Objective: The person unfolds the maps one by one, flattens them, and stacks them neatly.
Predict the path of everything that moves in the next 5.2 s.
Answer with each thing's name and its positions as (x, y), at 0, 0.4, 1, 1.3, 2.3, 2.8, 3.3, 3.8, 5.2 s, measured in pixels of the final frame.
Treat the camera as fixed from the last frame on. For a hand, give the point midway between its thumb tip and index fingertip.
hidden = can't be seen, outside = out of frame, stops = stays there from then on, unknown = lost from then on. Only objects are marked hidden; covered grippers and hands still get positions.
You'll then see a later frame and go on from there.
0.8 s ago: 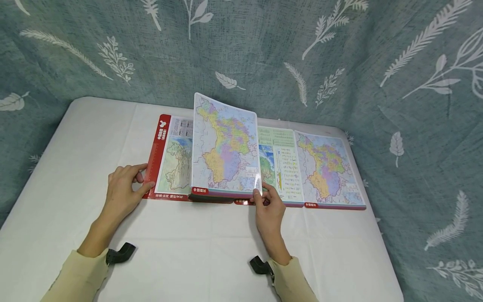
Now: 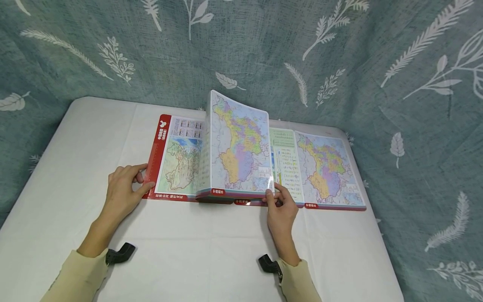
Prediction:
tri-fold laminated map with red border: (215, 156) (225, 153) (237, 153) (243, 153) (255, 154) (259, 154) (260, 154) (261, 155) (264, 159)
right hand: (275, 185) (286, 186) (294, 186) (300, 186) (316, 188) (323, 190) (327, 191) (331, 192) (346, 196)

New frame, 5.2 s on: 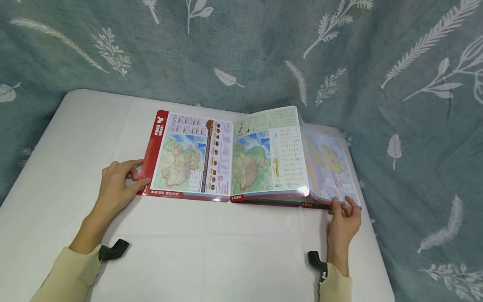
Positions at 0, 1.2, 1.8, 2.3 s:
right hand: (343, 196) (357, 203) (362, 206) unknown

